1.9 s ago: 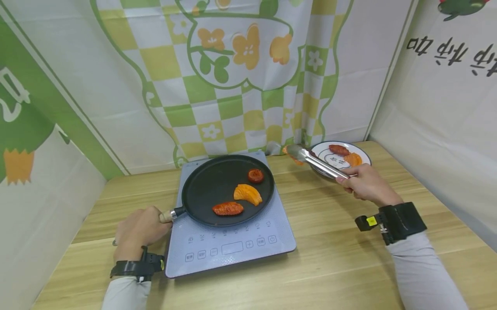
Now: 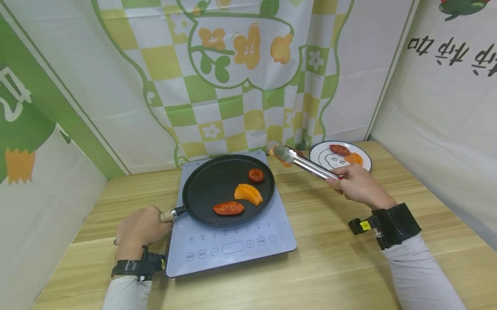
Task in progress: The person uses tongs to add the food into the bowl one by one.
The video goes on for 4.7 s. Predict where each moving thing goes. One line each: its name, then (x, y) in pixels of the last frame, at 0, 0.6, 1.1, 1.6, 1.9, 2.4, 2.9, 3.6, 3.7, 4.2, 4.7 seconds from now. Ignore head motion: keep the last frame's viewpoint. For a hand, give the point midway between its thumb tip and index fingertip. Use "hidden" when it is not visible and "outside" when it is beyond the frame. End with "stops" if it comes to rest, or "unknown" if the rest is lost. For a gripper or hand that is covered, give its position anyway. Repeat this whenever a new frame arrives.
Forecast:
metal tongs with red handles: (315, 169) (310, 170) (306, 169) (303, 168) (301, 168) (296, 167) (289, 168) (278, 174) (278, 174) (271, 177) (271, 180)
striped orange salmon slice: (280, 158) (275, 158) (271, 156) (266, 155) (265, 155) (259, 153) (252, 155) (240, 162) (239, 162) (233, 166) (231, 169)
right hand: (318, 180) (313, 180) (308, 179) (304, 179) (302, 179) (295, 175) (288, 176) (278, 182) (276, 181) (270, 185) (265, 185)

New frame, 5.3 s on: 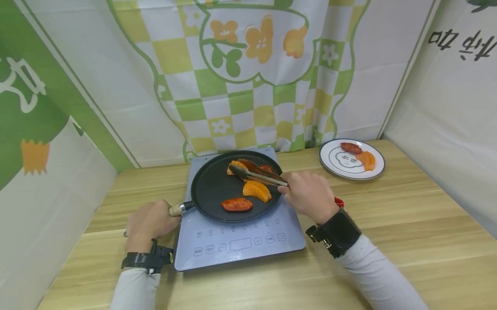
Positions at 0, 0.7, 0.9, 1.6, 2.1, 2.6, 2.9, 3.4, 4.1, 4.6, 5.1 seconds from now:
metal tongs with red handles: (280, 183) (279, 182) (279, 182) (283, 183) (292, 183) (298, 183) (301, 183) (307, 182) (317, 179) (323, 176) (330, 174)
right hand: (275, 188) (275, 189) (274, 188) (275, 186) (282, 188) (286, 185) (289, 184) (293, 184) (304, 180) (312, 181) (319, 178)

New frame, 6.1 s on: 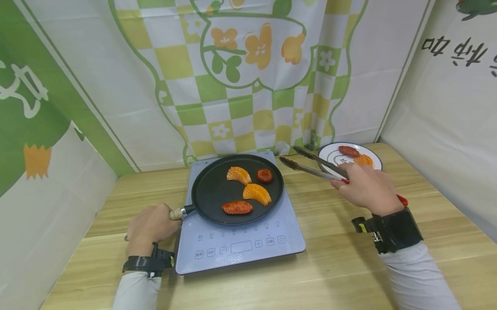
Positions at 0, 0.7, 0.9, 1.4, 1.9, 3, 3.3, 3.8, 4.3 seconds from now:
metal tongs with red handles: (338, 175) (343, 174) (344, 174) (349, 173) (351, 174) (360, 173) stops
right hand: (325, 176) (329, 176) (332, 174) (336, 173) (338, 174) (346, 174) (348, 174) stops

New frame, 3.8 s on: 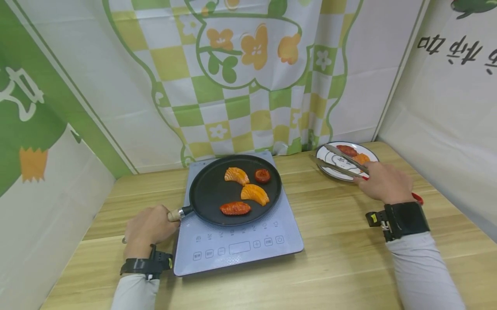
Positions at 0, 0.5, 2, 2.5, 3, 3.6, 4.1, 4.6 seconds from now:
metal tongs with red handles: (360, 172) (360, 171) (364, 172) (365, 171) (367, 170) stops
right hand: (348, 174) (349, 173) (353, 175) (354, 176) (357, 175) (358, 176) (360, 176) (361, 180)

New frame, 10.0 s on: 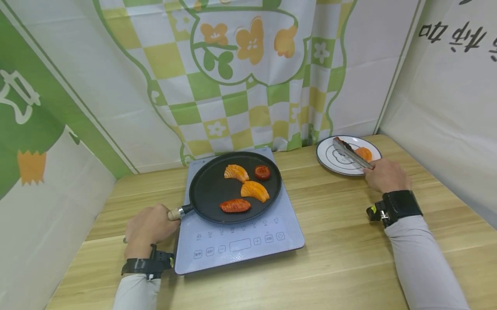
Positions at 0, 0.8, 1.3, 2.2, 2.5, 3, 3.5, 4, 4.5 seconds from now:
metal tongs with red handles: (367, 164) (365, 164) (363, 163) (360, 163) (359, 162) (357, 161) (356, 161) stops
reddish-brown chicken wing: (344, 144) (342, 144) (337, 143) (332, 142) (328, 140) (325, 139) (323, 138) (321, 136) (318, 134)
right hand: (355, 172) (355, 173) (352, 172) (347, 167) (345, 165) (343, 165) (342, 164) (340, 162) (339, 160)

